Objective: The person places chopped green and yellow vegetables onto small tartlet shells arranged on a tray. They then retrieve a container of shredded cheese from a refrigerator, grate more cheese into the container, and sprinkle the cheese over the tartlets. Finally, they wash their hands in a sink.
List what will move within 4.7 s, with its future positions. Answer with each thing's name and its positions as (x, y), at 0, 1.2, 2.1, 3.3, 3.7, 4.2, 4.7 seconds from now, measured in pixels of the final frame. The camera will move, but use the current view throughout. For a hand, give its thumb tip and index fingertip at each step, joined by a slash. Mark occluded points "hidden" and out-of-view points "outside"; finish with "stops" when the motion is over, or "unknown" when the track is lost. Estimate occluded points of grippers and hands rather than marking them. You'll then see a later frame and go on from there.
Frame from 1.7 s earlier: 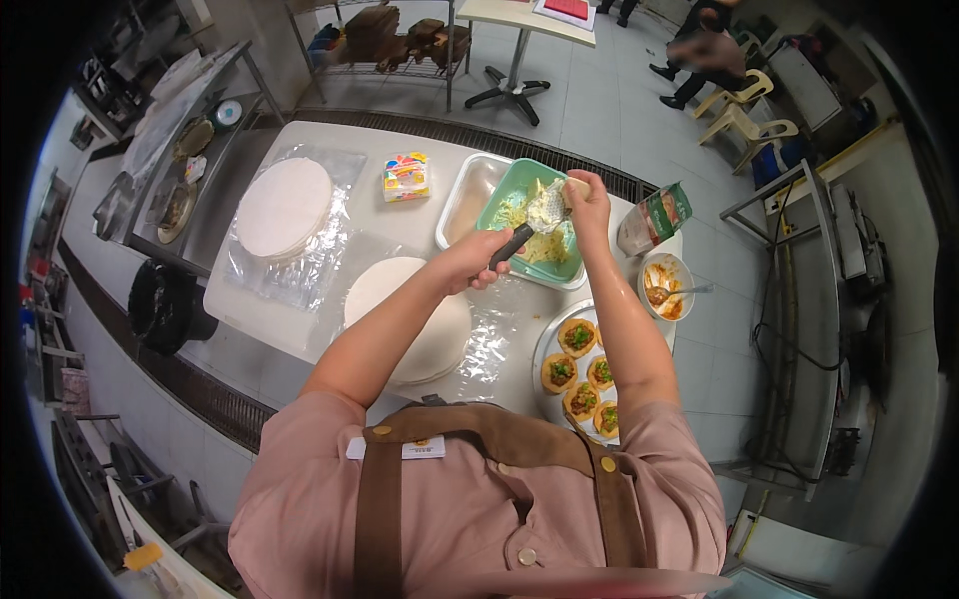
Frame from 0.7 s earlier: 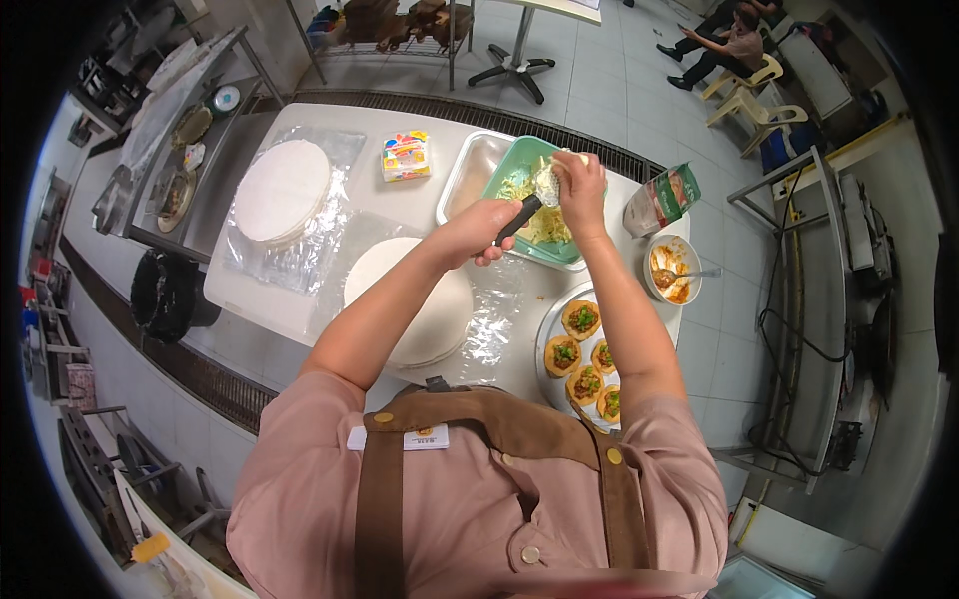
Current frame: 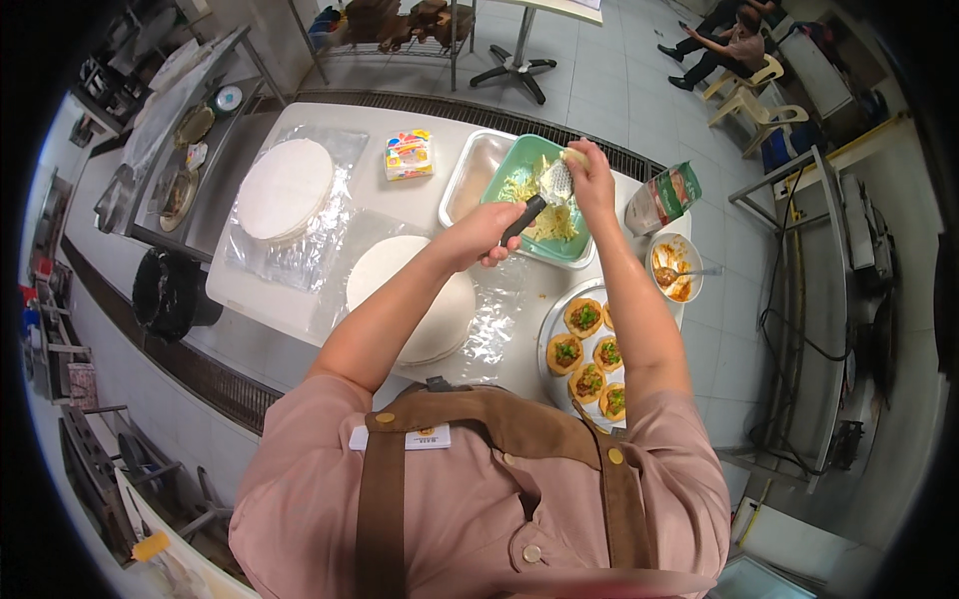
small block of cheese: (571, 156) (568, 163) (548, 175) (574, 169) (567, 173) (558, 165) (551, 172)
right hand: (569, 158)/(570, 146) (566, 160)/(567, 156) (550, 163)/(547, 146) (571, 163)/(565, 152) (566, 179)/(562, 163) (561, 173)/(556, 159) (553, 182)/(542, 159)

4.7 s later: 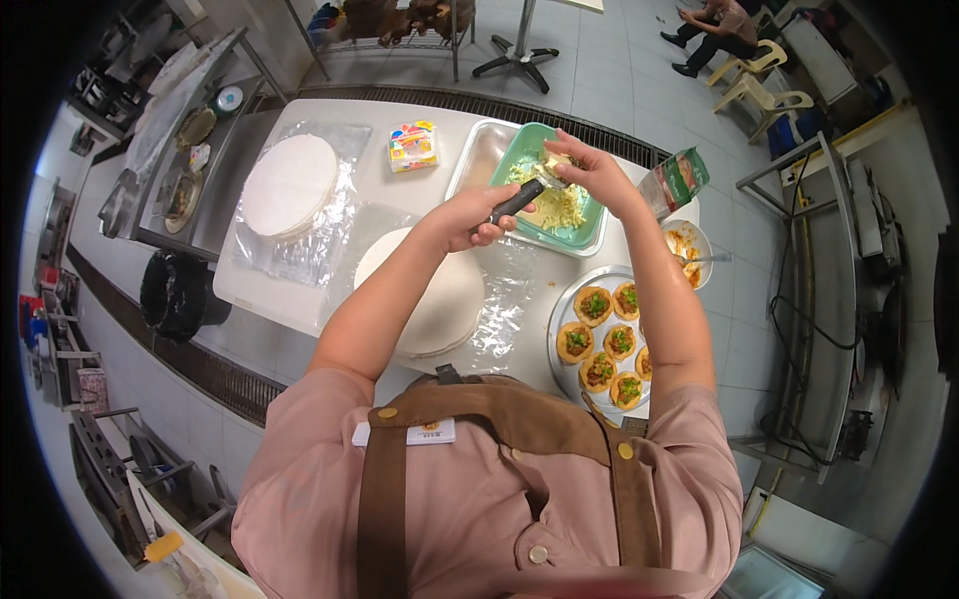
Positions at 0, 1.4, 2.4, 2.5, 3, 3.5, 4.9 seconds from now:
small block of cheese: (556, 159) (571, 143) (586, 152) (576, 149) (581, 156) (571, 164) (566, 159)
left hand: (516, 185)/(531, 210) (526, 187)/(538, 208) (538, 195)/(536, 214) (535, 188)/(534, 207) (536, 201)/(541, 220) (529, 201)/(538, 222) (522, 199)/(532, 219)
right hand: (559, 169)/(547, 146) (568, 147)/(561, 143) (591, 157)/(586, 141) (584, 155)/(581, 139) (585, 162)/(578, 153) (578, 175)/(567, 163) (567, 187)/(546, 166)

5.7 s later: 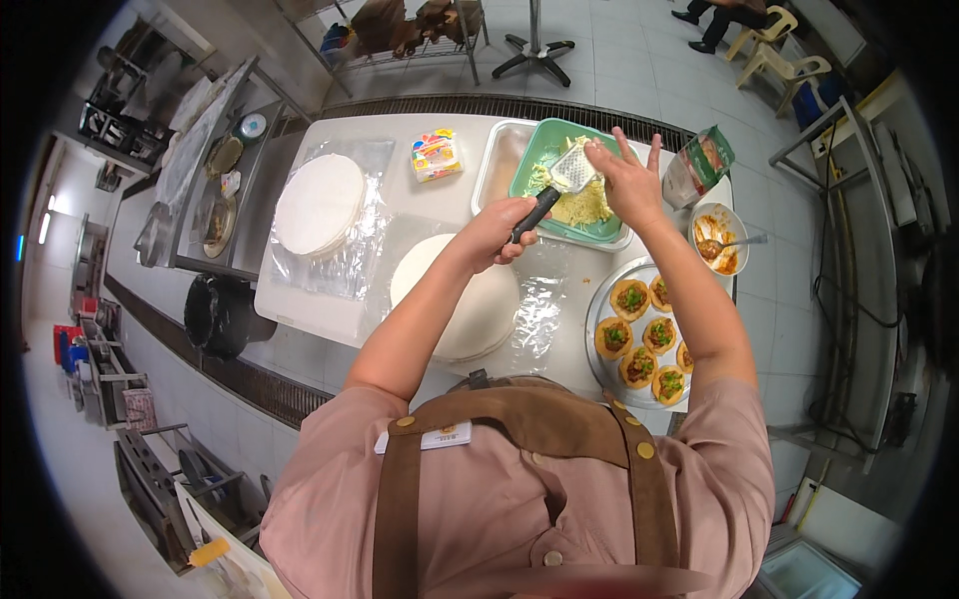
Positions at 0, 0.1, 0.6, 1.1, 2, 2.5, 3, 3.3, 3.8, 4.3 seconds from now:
hand grater with black handle: (556, 187) (556, 186) (556, 187) (554, 174) (557, 170) (562, 171) (530, 184) stops
left hand: (532, 199)/(549, 218) (532, 198)/(548, 217) (532, 202)/(547, 221) (530, 189)/(545, 209) (525, 184)/(545, 206) (534, 191)/(549, 201) (508, 199)/(527, 209) (503, 206)/(527, 220) (455, 231)/(474, 237) (348, 317)/(343, 312)
right hand: (617, 176)/(589, 147) (609, 181)/(584, 149) (617, 157)/(591, 130) (585, 197)/(552, 167) (603, 148)/(608, 129) (588, 157)/(591, 147) (580, 194)/(563, 179) (596, 177)/(586, 161) (603, 168)/(596, 155) (614, 162)/(611, 152)

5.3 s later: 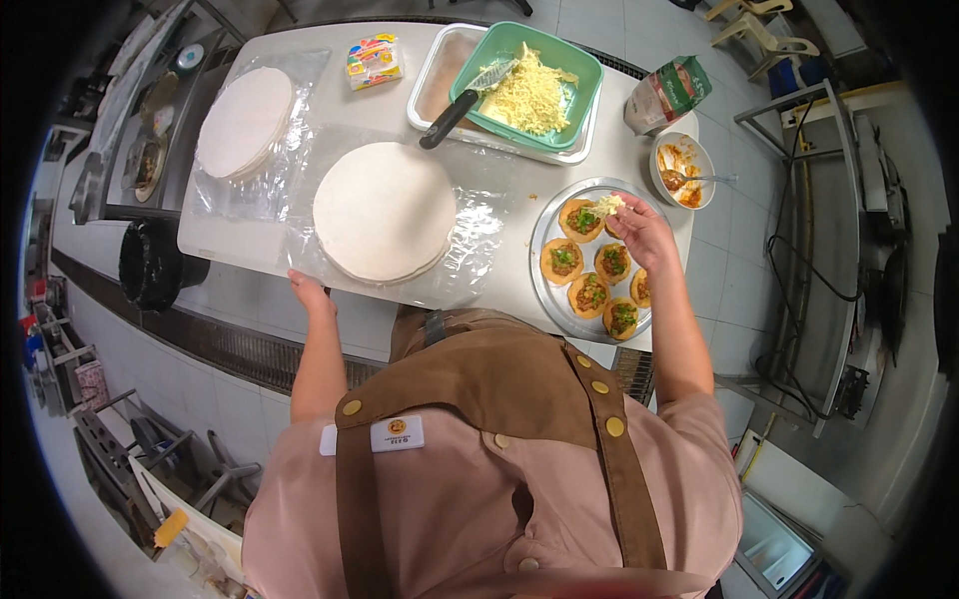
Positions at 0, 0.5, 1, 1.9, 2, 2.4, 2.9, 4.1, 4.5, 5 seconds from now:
pinch of shredded cheese: (607, 205) (583, 217) stops
pinch of shredded cheese: hidden hidden hidden hidden (545, 82) (558, 67) (650, 160) (624, 213) stops
right hand: (621, 206)/(616, 194) (597, 226)/(589, 209) (612, 213)/(607, 207) (546, 75)/(549, 69) (543, 82)/(546, 74) (559, 69)/(562, 59) (659, 156)/(653, 148) (611, 131)/(610, 115) (531, 100)/(517, 86) (552, 82)/(544, 69)

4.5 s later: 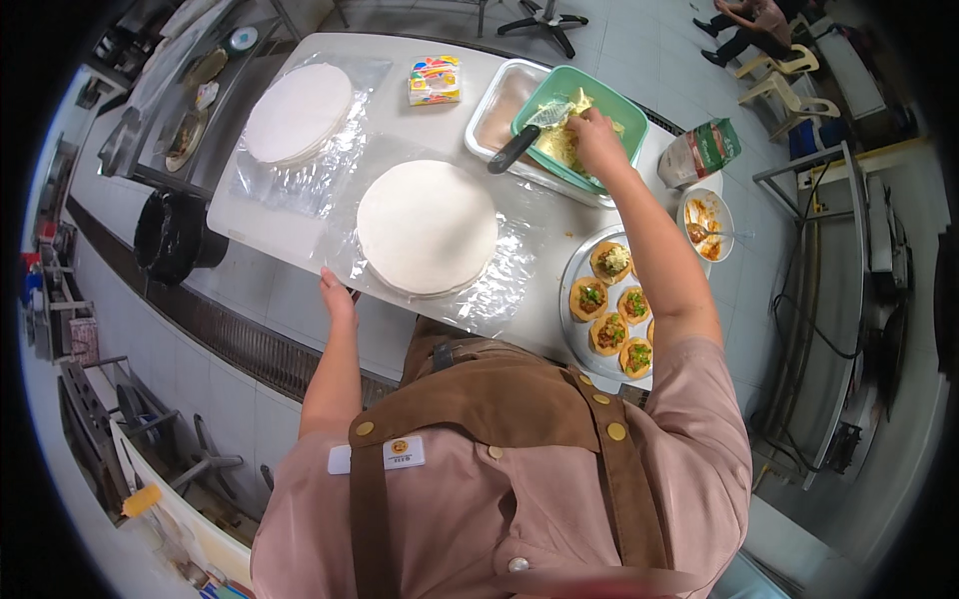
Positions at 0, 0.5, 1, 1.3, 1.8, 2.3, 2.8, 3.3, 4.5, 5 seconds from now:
pinch of shredded cheese: hidden hidden (602, 116) (596, 119) (645, 163) (597, 292) stops
pinch of shredded cheese: hidden hidden hidden hidden hidden hidden hidden hidden (702, 275) (677, 289)
right hand: (579, 144)/(568, 128) (599, 129)/(593, 115) (605, 118)/(603, 111) (592, 120)/(596, 110) (656, 167)/(653, 155) (611, 299)/(609, 286) (613, 298)/(610, 292) (583, 139)/(581, 118) (708, 274)/(707, 262) (684, 301)/(685, 285)

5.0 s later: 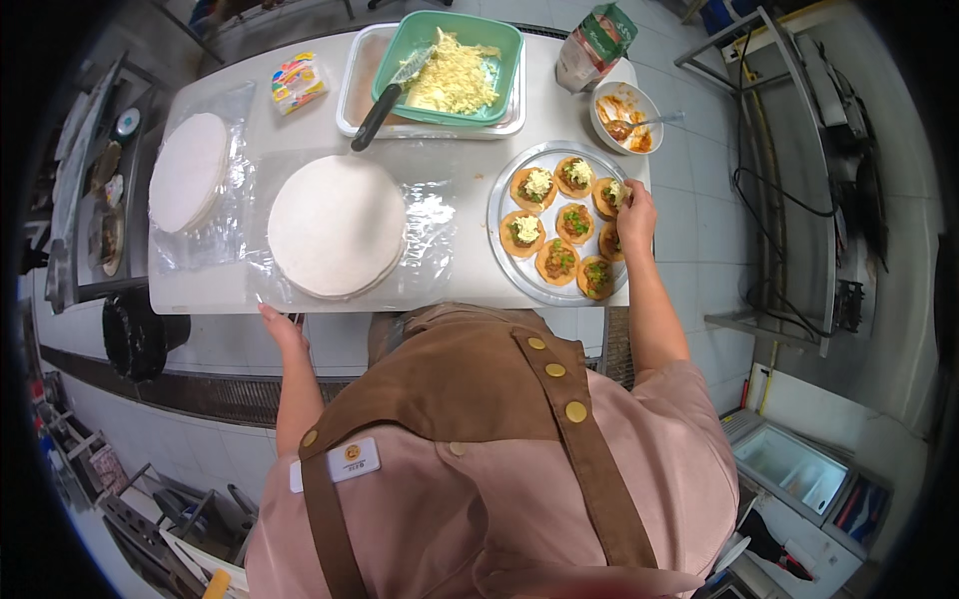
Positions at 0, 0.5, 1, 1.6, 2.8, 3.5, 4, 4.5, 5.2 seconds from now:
pinch of shredded cheese: hidden hidden hidden hidden (607, 185) (576, 221) stops
right hand: (630, 203)/(626, 187) (635, 186)/(632, 171) (476, 83)/(453, 65) (475, 86)/(453, 81) (615, 190)/(611, 174) (595, 227)/(590, 216) (564, 140)/(557, 124) (437, 103)/(418, 90) (459, 67)/(457, 49)

